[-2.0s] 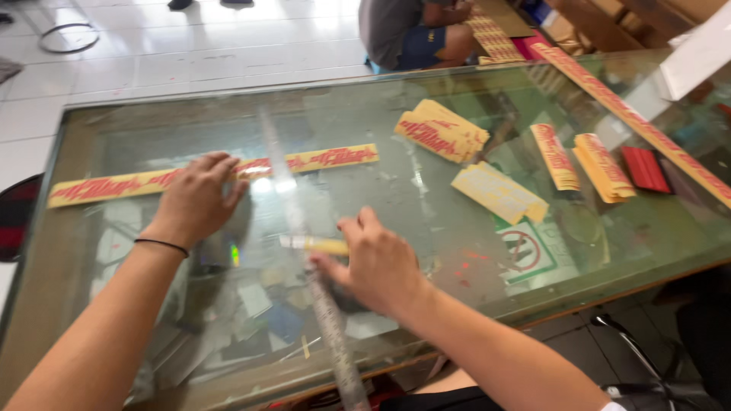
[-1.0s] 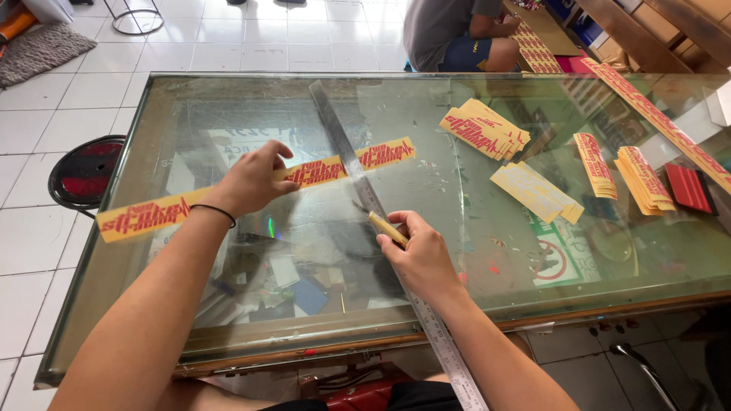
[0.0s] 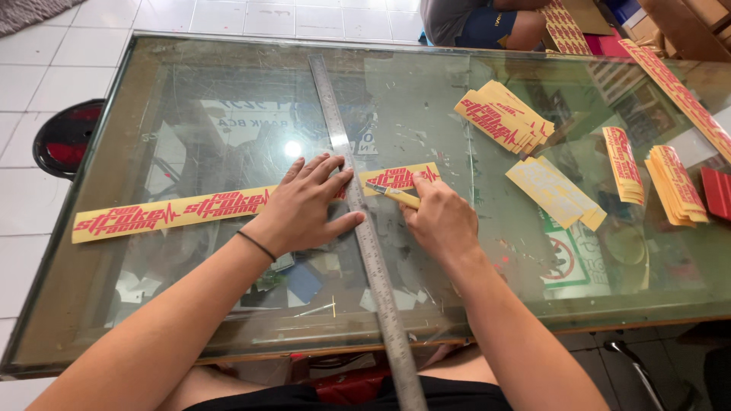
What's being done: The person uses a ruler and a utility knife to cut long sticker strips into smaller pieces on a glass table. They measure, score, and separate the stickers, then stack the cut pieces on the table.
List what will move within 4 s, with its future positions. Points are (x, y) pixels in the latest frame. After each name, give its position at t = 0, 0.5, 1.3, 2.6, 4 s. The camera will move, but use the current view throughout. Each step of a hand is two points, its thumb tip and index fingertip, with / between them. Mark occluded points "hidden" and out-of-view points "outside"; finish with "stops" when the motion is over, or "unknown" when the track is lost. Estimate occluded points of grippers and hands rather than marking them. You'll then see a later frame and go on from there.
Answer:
long steel ruler: (365, 234) (363, 222) (363, 219) (364, 219) (362, 237)
yellow utility knife: (400, 196) (402, 196) (409, 177) (371, 191) (384, 216)
yellow 'two stroke racing' sticker strip: (263, 201) (265, 203) (263, 201) (261, 203) (245, 197)
left hand: (362, 217)/(350, 173) (361, 219)/(353, 174) (366, 220)/(355, 174) (365, 219)/(355, 176) (282, 162)/(273, 154)
right hand: (400, 203)/(413, 179) (404, 204)/(414, 177) (411, 199)/(415, 171) (378, 209)/(371, 195) (367, 242)/(390, 236)

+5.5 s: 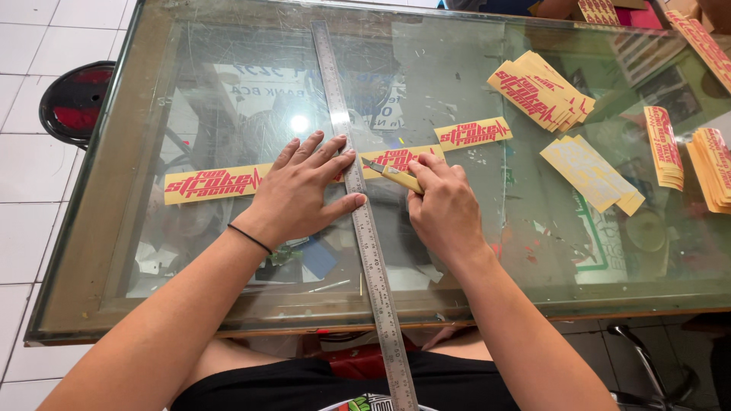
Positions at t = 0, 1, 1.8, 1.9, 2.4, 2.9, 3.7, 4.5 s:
yellow utility knife: (397, 176) (448, 141) (394, 168) (383, 172) (379, 167) (377, 170) (372, 190) (436, 154)
yellow 'two stroke racing' sticker strip: (308, 174) (307, 174) (308, 174) (308, 175) (307, 174) (306, 175) (260, 179) (253, 185)
cut yellow and red sticker: hidden hidden hidden hidden hidden hidden (403, 160) (431, 149)
left hand: (361, 199)/(352, 156) (356, 198)/(351, 155) (357, 198)/(352, 156) (357, 199)/(352, 156) (360, 203)/(352, 155) (361, 203)/(352, 155) (362, 203)/(354, 155) (363, 189)/(341, 136)
right hand: (416, 191)/(411, 164) (440, 167)/(430, 162) (400, 194)/(399, 159) (392, 195)/(386, 164) (388, 192)/(384, 164) (387, 194)/(381, 166) (380, 232)/(374, 199) (433, 170)/(439, 155)

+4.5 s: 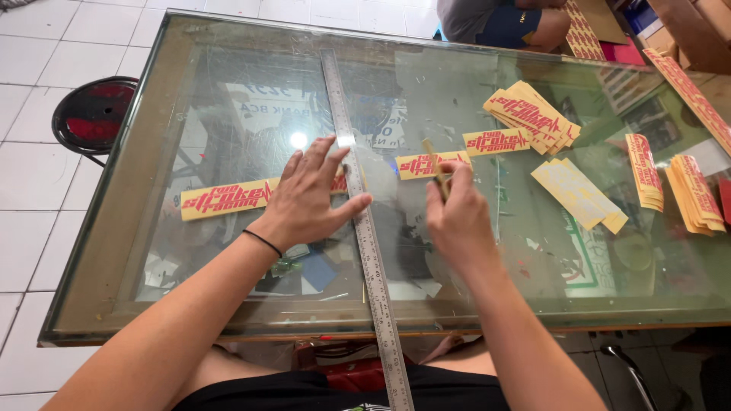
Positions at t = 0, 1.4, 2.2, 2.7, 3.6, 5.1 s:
long steel ruler: (363, 223) (341, 234) (352, 228) (351, 222) stops
yellow utility knife: (436, 169) (380, 176) (379, 178) (393, 166) (357, 181) (389, 244)
yellow 'two stroke racing' sticker strip: (265, 194) (344, 179) (347, 178) (347, 177) (349, 175) (294, 180)
cut yellow and red sticker: (432, 164) (474, 176) stops
left hand: (369, 200)/(348, 151) (343, 211)/(334, 173) (351, 210)/(340, 173) (351, 210)/(339, 173) (350, 209)/(340, 174) (286, 188)/(271, 181)
right hand: (434, 184)/(439, 170) (388, 196)/(387, 176) (389, 198)/(385, 177) (390, 184)/(389, 168) (367, 201)/(358, 181) (402, 182)/(401, 151)

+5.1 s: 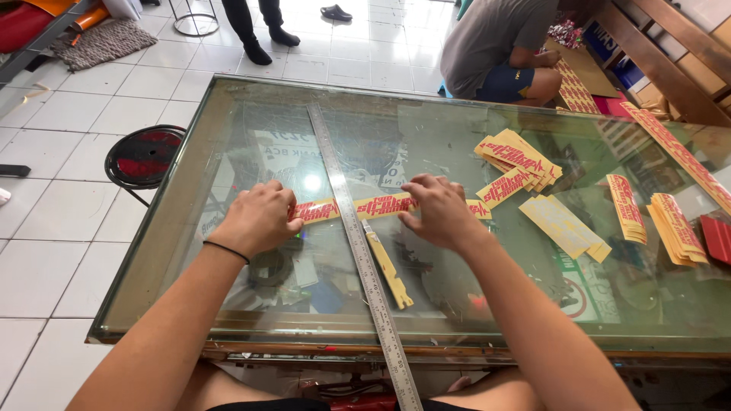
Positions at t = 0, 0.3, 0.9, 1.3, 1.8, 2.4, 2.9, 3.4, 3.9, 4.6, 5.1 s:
yellow 'two stroke racing' sticker strip: (308, 212) (307, 211) (302, 203) (305, 201) (391, 186) (434, 177) (444, 188) (447, 190) (430, 171) (433, 190) (488, 159)
cut yellow and red sticker: (471, 209) (471, 209) (471, 209) (471, 209) (471, 209) (454, 231) (452, 210) hidden hidden hidden hidden
cut yellow and red sticker: (385, 205) (381, 201) (383, 192) (384, 206) (404, 189) hidden hidden hidden hidden hidden hidden
left hand: (301, 218)/(288, 212) (301, 218)/(285, 213) (297, 220)/(277, 212) (292, 216)/(286, 198) (385, 195)/(374, 149) (422, 180)/(417, 161) (419, 191)/(434, 172) (428, 197)/(433, 182) (413, 181)/(417, 167) (423, 194)/(433, 179) (430, 191)/(435, 159)
right hand: (401, 214)/(400, 189) (396, 214)/(399, 202) (401, 211)/(399, 188) (404, 211)/(395, 192) (419, 201)/(419, 189) (451, 243)/(454, 223) (450, 223)/(445, 206) (504, 192)/(493, 155) (506, 190)/(501, 162) (444, 202)/(441, 180) (503, 174)/(500, 155)

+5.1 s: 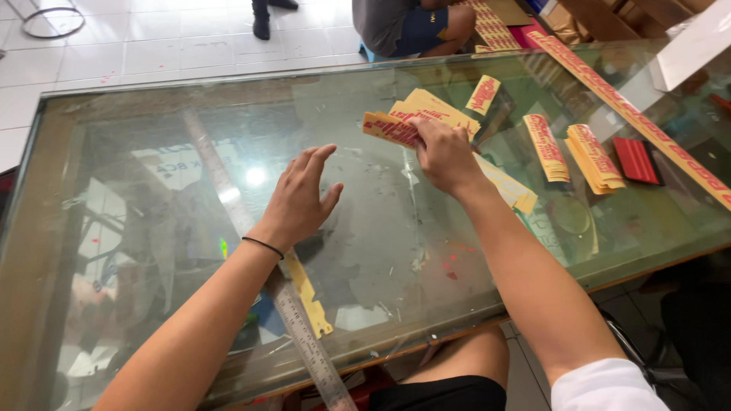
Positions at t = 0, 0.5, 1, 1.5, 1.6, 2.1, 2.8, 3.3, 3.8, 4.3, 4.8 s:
yellow 'two stroke racing' sticker strip: (395, 129) (421, 134) (421, 134) (421, 134) hidden hidden hidden hidden hidden hidden hidden
single yellow and red sticker: (483, 94) (483, 94) (477, 95) (445, 112) (441, 126) hidden hidden hidden hidden hidden hidden
bundle of long RGP92 sticker strips: (632, 114) (632, 114) (632, 114) (632, 114) (632, 114) (686, 125) (669, 134) (693, 136) (682, 134) (633, 146) (527, 138)
left hand: (336, 185)/(331, 147) (416, 170)/(408, 141) (421, 171)/(413, 139) (420, 169)/(415, 123) (413, 169)/(411, 138) (462, 158)/(453, 130) (576, 209)/(581, 168) (576, 212)/(579, 180) (630, 176)/(602, 180) (568, 185)/(563, 178) (416, 202)/(402, 208)
right hand: (414, 143)/(407, 122) (478, 106)/(492, 102) (476, 116)/(494, 105) (456, 142)/(443, 125) (454, 143)/(450, 124) (671, 135)/(677, 128) (666, 174)/(683, 170) (684, 170)/(696, 168) (625, 133)/(631, 133) (571, 120)/(569, 119) (551, 84)/(540, 80)

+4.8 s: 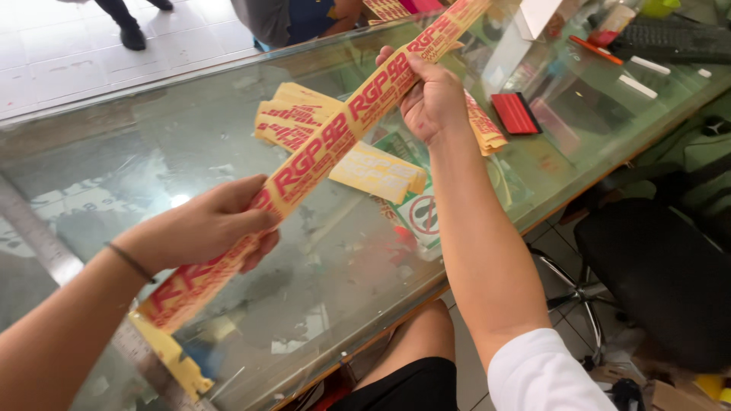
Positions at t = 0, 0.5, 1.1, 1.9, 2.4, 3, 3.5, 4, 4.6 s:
bundle of long RGP92 sticker strips: (337, 135) (94, 185) (50, 202) (14, 225) (13, 198) outside outside stops
left hand: (280, 219)/(265, 229) outside outside outside outside outside outside outside outside
right hand: (411, 56)/(400, 53) (243, 59)/(251, 56) (187, 123)/(197, 129) (130, 197)/(113, 167) (128, 168)/(112, 155) (101, 166)/(105, 163) (99, 314)/(131, 278) (184, 344)/(221, 305) (282, 139)/(297, 106)

